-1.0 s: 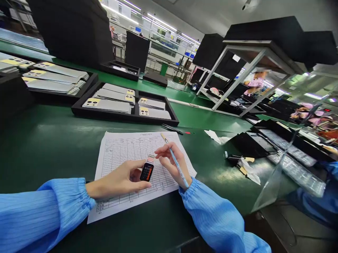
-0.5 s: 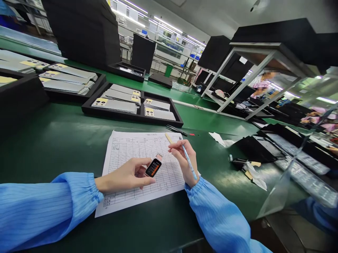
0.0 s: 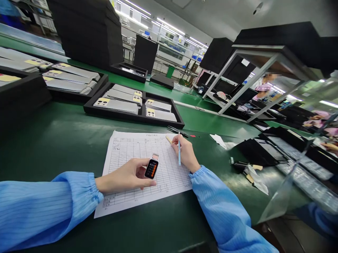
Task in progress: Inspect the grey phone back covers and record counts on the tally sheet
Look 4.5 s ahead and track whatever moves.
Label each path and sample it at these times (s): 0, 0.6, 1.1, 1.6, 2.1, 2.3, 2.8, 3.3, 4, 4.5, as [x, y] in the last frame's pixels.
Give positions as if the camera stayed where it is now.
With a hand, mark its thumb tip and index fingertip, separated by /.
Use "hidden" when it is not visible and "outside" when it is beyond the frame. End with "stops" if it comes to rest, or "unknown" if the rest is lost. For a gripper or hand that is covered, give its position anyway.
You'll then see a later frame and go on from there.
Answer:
light blue pen: [180, 149] [179, 165] [176, 169] [174, 176] [174, 174] stops
flat wooden stick: [172, 143] [180, 147] stops
left hand: [159, 183]/[156, 179] [159, 176]/[160, 173] [156, 172]/[157, 173] [150, 173]/[146, 177] [156, 178]/[159, 173] [155, 179]/[156, 176] [156, 179]/[154, 178] stops
right hand: [175, 145]/[174, 144] [166, 150]/[161, 153] [158, 162]/[159, 158] [153, 170]/[155, 164] [155, 168]/[156, 163] [154, 169]/[156, 162] [159, 173]/[155, 162] [155, 170]/[154, 162] [153, 169]/[154, 162] [155, 165]/[155, 163]

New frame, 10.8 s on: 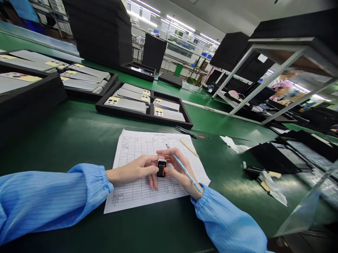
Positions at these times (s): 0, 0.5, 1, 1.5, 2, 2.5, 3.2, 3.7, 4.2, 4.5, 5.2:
left hand: [163, 169]/[171, 165] [162, 173]/[172, 163] [164, 174]/[171, 167] [160, 178]/[172, 165] [159, 179]/[171, 166] [161, 178]/[169, 169] [161, 177]/[170, 167] [161, 178]/[169, 169] [159, 178]/[168, 169] [158, 177]/[168, 168] [162, 174]/[168, 169]

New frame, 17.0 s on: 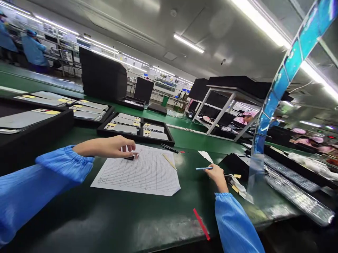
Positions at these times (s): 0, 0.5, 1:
light blue pen: hidden [169, 175] [179, 167]
left hand: [135, 156]/[135, 155] [152, 169]/[156, 169] [152, 169]/[153, 170]

